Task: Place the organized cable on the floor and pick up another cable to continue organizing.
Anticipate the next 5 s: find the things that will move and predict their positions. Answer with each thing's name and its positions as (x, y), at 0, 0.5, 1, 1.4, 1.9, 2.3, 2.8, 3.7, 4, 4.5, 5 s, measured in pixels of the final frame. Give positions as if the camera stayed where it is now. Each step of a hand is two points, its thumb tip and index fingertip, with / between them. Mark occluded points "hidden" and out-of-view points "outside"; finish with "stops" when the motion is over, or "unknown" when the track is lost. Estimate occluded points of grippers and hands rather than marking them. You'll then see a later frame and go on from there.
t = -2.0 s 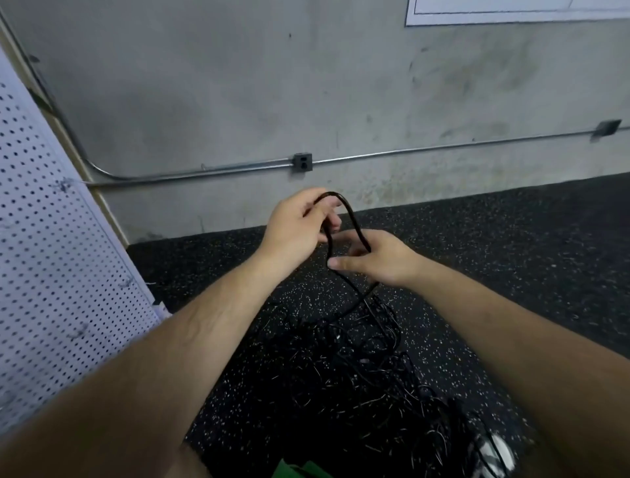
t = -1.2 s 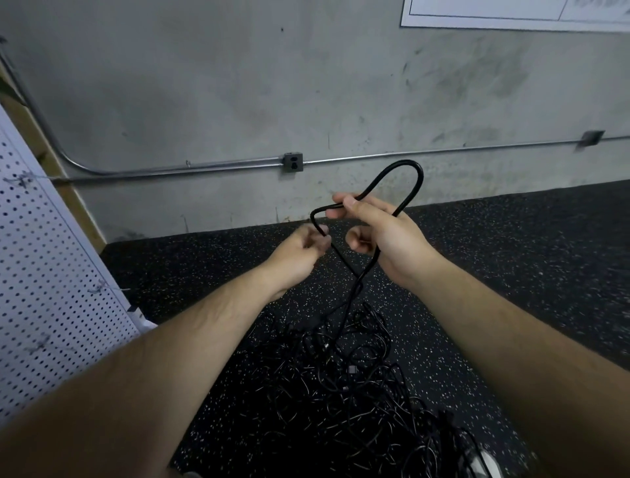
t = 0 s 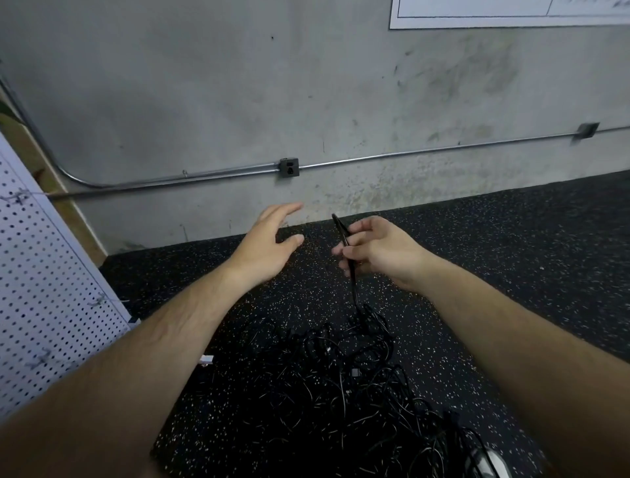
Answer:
long black power cable: (348, 254) (335, 229) (329, 244) (295, 235) (289, 240) (297, 241) (313, 255) (300, 234) (317, 234) (324, 244) (326, 242)
left hand: (305, 234)/(305, 201) (309, 229)/(321, 246) (336, 251)/(344, 255) (295, 222)/(304, 224) (285, 228)/(295, 235) (295, 215)/(302, 239) (322, 275)/(331, 255) (293, 227)/(290, 211) (318, 214)/(306, 219) (318, 257)/(334, 223) (327, 237)/(327, 233)
right hand: (346, 253)/(346, 235) (349, 231)/(338, 219) (332, 223)/(334, 217) (333, 299)/(319, 288) (339, 289)/(346, 301) (345, 264)/(336, 265) (326, 240)/(335, 232) (341, 228)/(337, 242) (323, 217)/(320, 230) (330, 209)/(339, 205) (342, 220)/(340, 224)

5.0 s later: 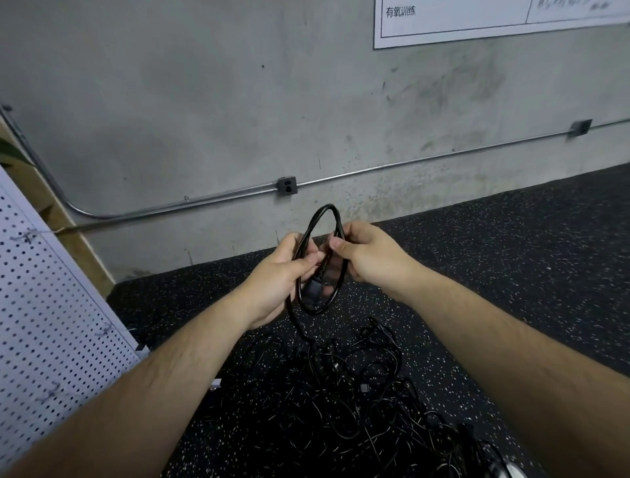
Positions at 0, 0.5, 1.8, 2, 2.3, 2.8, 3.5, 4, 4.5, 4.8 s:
long black power cable: (319, 261) (322, 262) (277, 262) (292, 266) (314, 271) (322, 268) (326, 270) (330, 254) (339, 260) (345, 256)
left hand: (319, 256)/(319, 253) (323, 240)/(325, 269) (277, 248)/(276, 269) (293, 255)/(298, 278) (310, 266)/(311, 284) (323, 257)/(337, 279) (328, 253)/(313, 286) (314, 234)/(316, 252) (320, 250)/(329, 267) (318, 240)/(326, 262)
right hand: (333, 239)/(331, 243) (334, 237)/(329, 237) (361, 257)/(371, 265) (348, 248)/(351, 262) (339, 236)/(327, 250) (332, 222)/(324, 222) (324, 224)/(328, 241) (349, 193)/(358, 215) (356, 205)/(351, 216) (355, 187)/(371, 225)

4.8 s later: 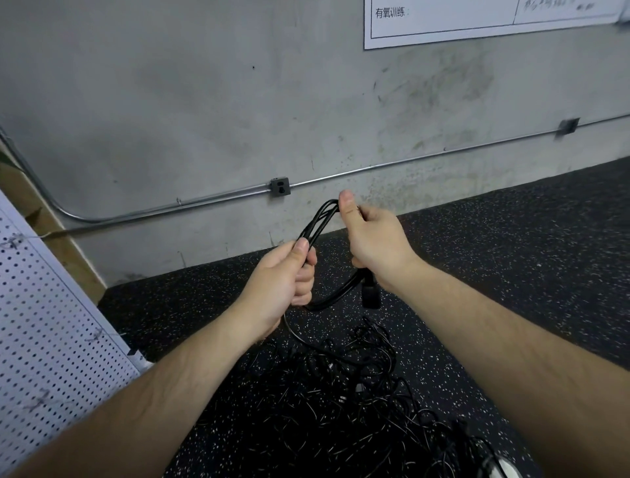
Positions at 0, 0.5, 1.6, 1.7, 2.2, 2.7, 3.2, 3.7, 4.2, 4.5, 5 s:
long black power cable: (333, 256) (321, 255) (256, 232) (250, 235) (253, 249) (282, 249) (276, 253) (288, 259) (303, 252) (286, 246) (279, 233)
left hand: (306, 241)/(314, 263) (302, 239)/(303, 269) (240, 213)/(246, 232) (233, 214)/(238, 234) (241, 227)/(246, 247) (297, 242)/(292, 243) (305, 264)/(280, 249) (305, 252)/(291, 261) (320, 252)/(322, 248) (297, 241)/(303, 247) (276, 218)/(283, 235)
right hand: (341, 188)/(358, 225) (339, 191)/(346, 227) (321, 360)/(317, 367) (324, 335)/(327, 347) (355, 250)/(350, 264) (328, 206)/(317, 217) (315, 205)/(335, 223) (325, 216)/(314, 215) (312, 213)/(309, 206) (312, 248)/(309, 243) (322, 227)/(321, 235)

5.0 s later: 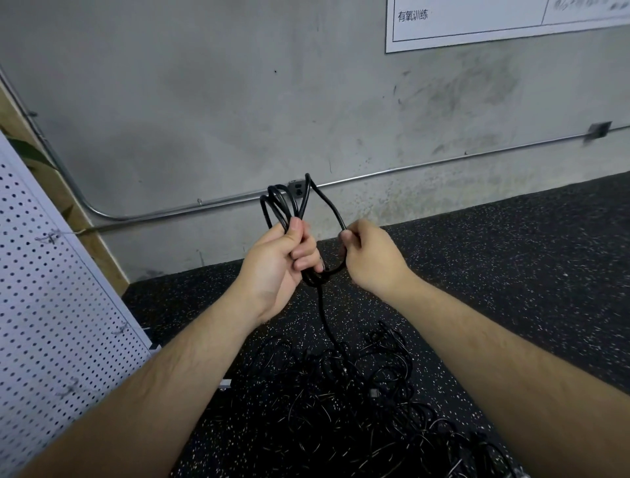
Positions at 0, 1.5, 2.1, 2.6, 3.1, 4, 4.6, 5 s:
long black power cable: (303, 235) (310, 251) (309, 252) (326, 272) (319, 274) (314, 256) (283, 251) (308, 265)
left hand: (302, 220)/(308, 237) (324, 236)/(333, 242) (314, 234)/(317, 247) (320, 244)/(319, 262) (309, 240)/(307, 264) (304, 215)/(304, 248) (270, 212)/(270, 244) (337, 264)/(317, 246)
right hand: (345, 230)/(343, 238) (330, 196)/(325, 197) (338, 216)/(341, 207) (313, 215)/(308, 252) (323, 227)/(310, 252) (338, 205)/(316, 243) (329, 336)/(335, 335) (340, 235)/(343, 237)

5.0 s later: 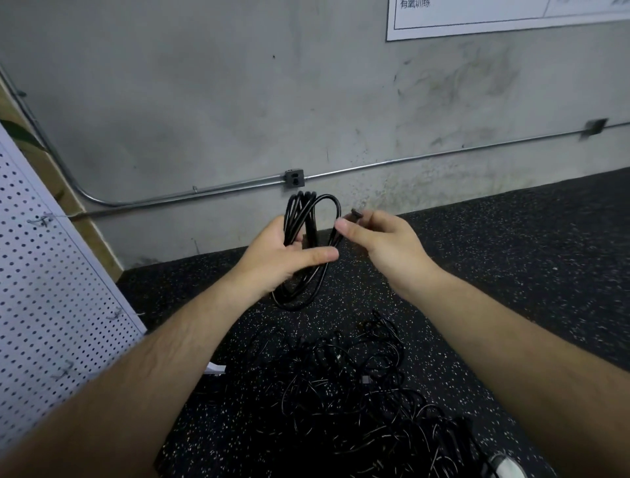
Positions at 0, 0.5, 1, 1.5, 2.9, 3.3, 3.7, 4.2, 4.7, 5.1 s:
long black power cable: (305, 250) (322, 253) (341, 256) (340, 260) (365, 271) (362, 263) (342, 246) (341, 264) (326, 264) (318, 263)
left hand: (334, 250)/(315, 232) (349, 268)/(328, 244) (351, 272)/(337, 226) (349, 291)/(354, 299) (359, 286)/(357, 262) (356, 268)/(350, 262) (331, 226)/(344, 233) (339, 223)/(335, 242) (306, 208)/(317, 237) (299, 215)/(310, 237)
right hand: (338, 221)/(341, 224) (330, 201)/(330, 204) (318, 217)/(330, 223) (314, 211)/(326, 219) (385, 213)/(387, 250) (340, 205)/(371, 219) (337, 210)/(342, 214) (328, 229)/(324, 244) (330, 213)/(334, 237) (317, 233)/(329, 233)

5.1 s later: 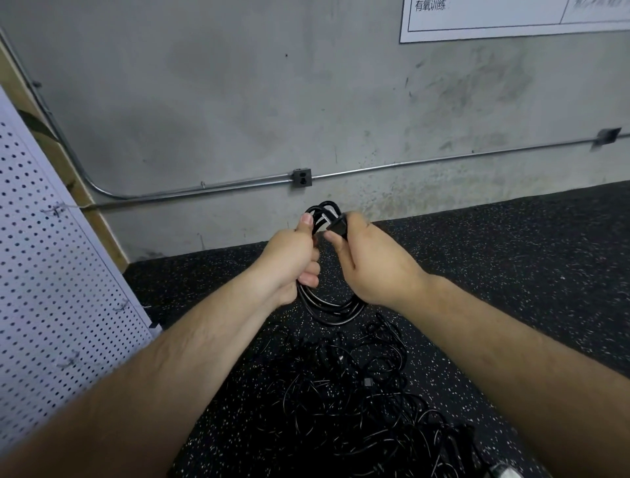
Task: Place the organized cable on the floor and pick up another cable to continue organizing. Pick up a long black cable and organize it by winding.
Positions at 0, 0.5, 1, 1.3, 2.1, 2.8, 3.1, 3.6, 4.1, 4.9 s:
long black power cable: (330, 263) (315, 261) (280, 263) (241, 290) (213, 355) (185, 424) (184, 423) (173, 423) (173, 423) hidden
black cable with plug: hidden hidden hidden hidden hidden hidden hidden hidden (358, 441) (384, 339)
left hand: (310, 214)/(320, 236) (305, 211)/(305, 231) (286, 222)/(285, 240) (259, 246)/(259, 264) (193, 349)/(201, 352) (159, 421)/(164, 413) (168, 410)/(168, 406) (238, 406)/(242, 397) (353, 452)/(366, 419) (369, 364)/(370, 350)
right hand: (328, 233)/(340, 233) (326, 207)/(320, 228) (292, 228)/(296, 228) (259, 257)/(259, 241) (233, 337)/(237, 333) (203, 420)/(207, 423) (205, 412)/(218, 408) (244, 405)/(242, 389) (365, 443)/(364, 412) (383, 337)/(380, 341)

